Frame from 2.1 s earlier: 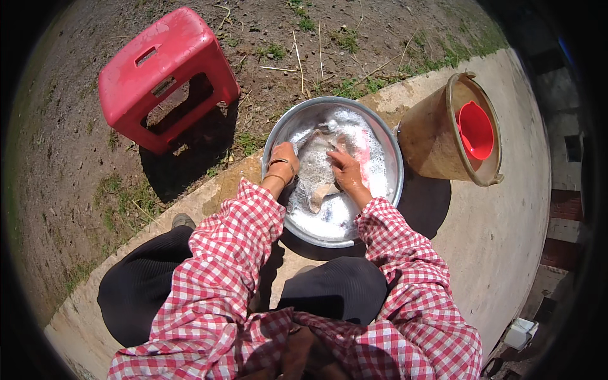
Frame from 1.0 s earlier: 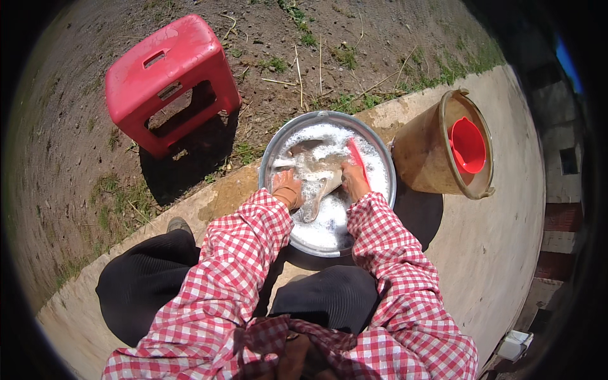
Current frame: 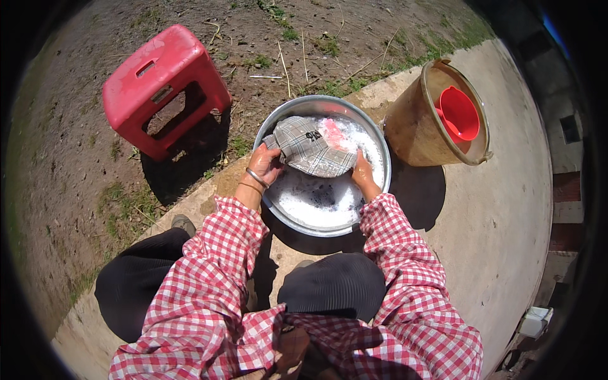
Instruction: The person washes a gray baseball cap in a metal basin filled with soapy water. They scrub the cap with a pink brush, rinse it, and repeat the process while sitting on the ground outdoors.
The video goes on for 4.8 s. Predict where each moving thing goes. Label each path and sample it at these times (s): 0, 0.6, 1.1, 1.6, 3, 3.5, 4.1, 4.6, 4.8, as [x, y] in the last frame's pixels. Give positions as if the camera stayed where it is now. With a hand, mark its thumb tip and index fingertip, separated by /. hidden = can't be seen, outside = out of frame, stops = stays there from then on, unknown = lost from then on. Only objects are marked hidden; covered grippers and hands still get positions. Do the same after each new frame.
gray plaid baseball cap: [310, 147] [312, 137] [325, 153] [314, 146] [328, 178] [324, 179] [325, 182] [313, 181] [320, 174]
pink scrub brush: [333, 133] [339, 160] [338, 126] [356, 149] [364, 126] stops
left hand: [279, 149]/[281, 137] [293, 131]/[297, 127] [310, 148]/[313, 139] [306, 150]/[313, 138] [314, 190]/[303, 178] [310, 180]/[307, 166] [299, 170]/[306, 162] [306, 154]/[310, 168] [301, 148]/[306, 160]
right hand: [344, 170]/[351, 152] [359, 203]/[353, 171] [358, 149]/[352, 135] [364, 185]/[362, 162] [333, 163]/[334, 158] [330, 177]/[335, 163] [318, 165]/[314, 160] [313, 147]/[317, 152] [306, 147]/[306, 145]

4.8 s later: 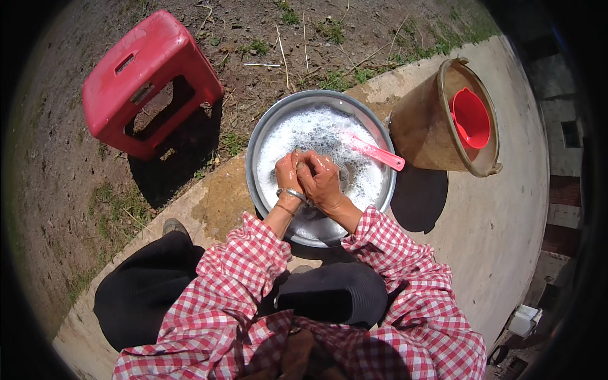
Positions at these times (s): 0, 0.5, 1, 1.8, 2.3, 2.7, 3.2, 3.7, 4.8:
gray plaid baseball cap: [321, 182] [320, 172] [303, 175] [300, 180] [310, 183] [306, 179] [304, 178] [311, 178] [317, 176]
pink scrub brush: [375, 152] [365, 186] [351, 184] [322, 181] [304, 168] [302, 160] [314, 147] [348, 141] [349, 130]
left hand: [300, 151]/[306, 163] [291, 169]/[292, 151] [294, 173]/[303, 153] [300, 137]/[308, 127] [286, 144]/[285, 146] [277, 159]/[277, 160] [276, 166]/[279, 165] [274, 181]/[277, 175] [297, 129]/[299, 139]
right hand: [306, 153]/[306, 151] [344, 159]/[353, 148] [330, 161]/[341, 148] [317, 189]/[331, 158] [308, 172]/[312, 150] [313, 172]/[313, 153] [319, 162]/[321, 146] [351, 158]/[358, 141] [353, 154]/[362, 129]

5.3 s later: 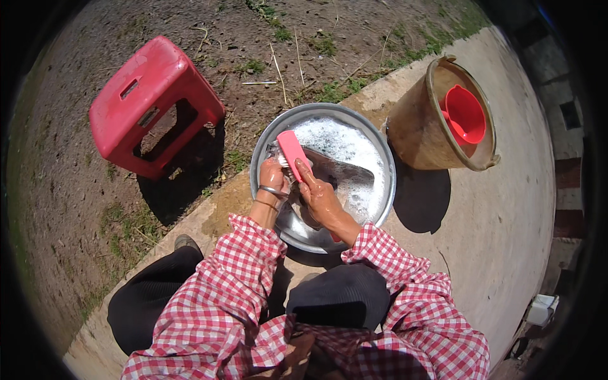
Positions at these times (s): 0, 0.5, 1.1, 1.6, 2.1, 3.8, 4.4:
gray plaid baseball cap: [328, 180] [302, 189] [309, 188] [299, 183] [312, 169] [291, 185] [299, 200]
pink scrub brush: [296, 161] [313, 162] [356, 155] [357, 171] [360, 154] [328, 172] [315, 173]
left hand: [285, 161]/[290, 161] [269, 167]/[276, 168] [284, 180]/[274, 157] [312, 200]/[317, 196] [301, 181]/[279, 158] [261, 172]/[250, 163] [277, 183]/[270, 177]
right hand: [309, 185]/[306, 160] [318, 181]/[316, 163] [349, 177]/[361, 160] [346, 176]/[351, 181] [358, 168]/[367, 155] [326, 172]/[331, 161] [326, 186]/[322, 171]

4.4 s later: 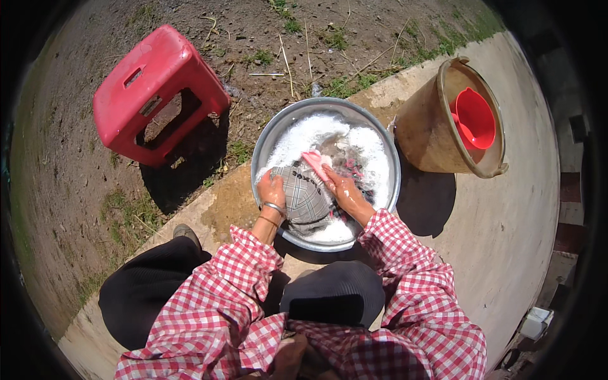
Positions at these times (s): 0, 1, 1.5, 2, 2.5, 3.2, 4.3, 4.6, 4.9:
gray plaid baseball cap: [300, 195] [291, 165] [310, 188] [318, 183] [315, 173] [335, 183] [327, 168] [323, 159] [306, 161]
pink scrub brush: [318, 168] [353, 155] [333, 157] [333, 152] [378, 170] [310, 189] [319, 193] [311, 189] [342, 170]
left hand: [279, 177]/[273, 170] [267, 170]/[265, 154] [296, 150]/[294, 140] [312, 131]/[307, 132] [280, 134]/[278, 131] [302, 197]/[302, 188] [299, 176]/[299, 181] [296, 175]/[296, 180] [294, 175]/[296, 177]
right hand: [329, 183]/[326, 167] [349, 168]/[353, 172] [330, 172]/[333, 161] [338, 166]/[337, 150] [371, 180]/[377, 162] [323, 208]/[321, 180] [328, 210]/[330, 184] [328, 206]/[329, 182] [342, 197]/[348, 174]

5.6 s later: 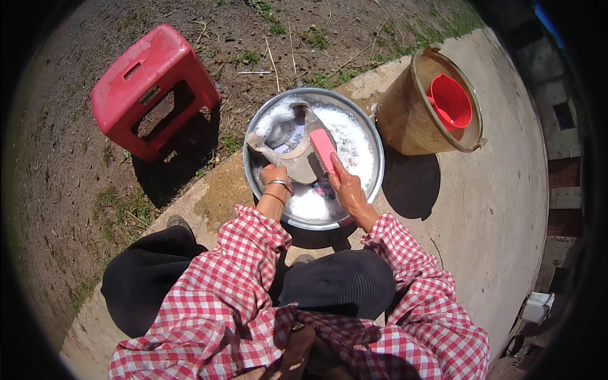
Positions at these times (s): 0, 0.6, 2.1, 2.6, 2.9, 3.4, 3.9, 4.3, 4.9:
gray plaid baseball cap: [290, 147] [290, 147] [296, 153] [292, 154] [293, 151] [294, 164] [291, 168] [289, 165] [287, 135]
pink scrub brush: [325, 154] [303, 159] [334, 130] [303, 129] [343, 141] [322, 167] [326, 163] [327, 176] [369, 174]
dark multicolored checked cloth: [321, 190] [321, 190] [294, 151] [303, 152] [340, 145] stops
left hand: [284, 166]/[280, 167] [271, 163]/[270, 156] [294, 170]/[293, 169] [289, 172]/[287, 171] [283, 171]/[281, 160] [272, 163]/[270, 156] [268, 168]/[259, 156] [312, 201]/[298, 169] [229, 93]/[260, 99]
right hand: [326, 176]/[326, 155] [312, 174]/[312, 158] [320, 151]/[316, 146] [313, 149]/[319, 147] [348, 172]/[359, 146] [322, 181]/[323, 168] [338, 176]/[340, 166] [321, 177]/[325, 179] [368, 184]/[372, 184]

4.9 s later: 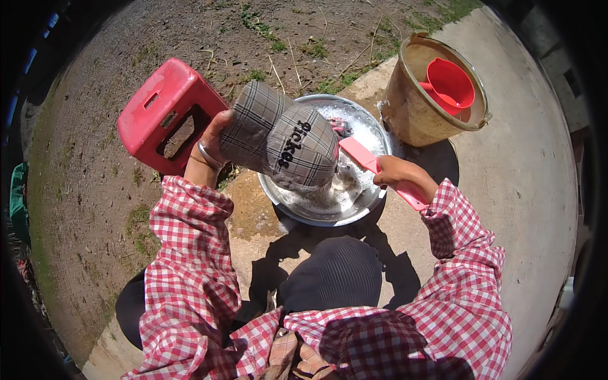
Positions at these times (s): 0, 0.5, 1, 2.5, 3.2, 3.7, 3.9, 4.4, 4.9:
gray plaid baseball cap: [283, 138] [280, 121] [300, 169] [316, 155] [291, 168] [315, 166] [309, 141] [289, 144] [294, 157]
pink scrub brush: [375, 167] [325, 155] [278, 142] [232, 132] [328, 143] [259, 154] [286, 161] [321, 152] [321, 152]
dark multicolored checked cloth: [339, 128] hidden hidden hidden hidden hidden hidden [326, 184] [318, 154]
left hand: [227, 109]/[256, 111] [228, 115]/[254, 105] [298, 172]/[306, 168] [287, 173]/[291, 153] [256, 161]/[255, 141] [290, 167]/[298, 169] [275, 157]/[287, 155] [267, 156]/[266, 167] [299, 185]/[294, 190]
right hand: [375, 177]/[380, 177] [335, 173]/[335, 151] [315, 162]/[318, 148] [314, 176]/[303, 153] [342, 159]/[343, 143] [325, 188]/[325, 163] [335, 191]/[336, 166] [335, 182]/[338, 171] [319, 140]/[319, 127]

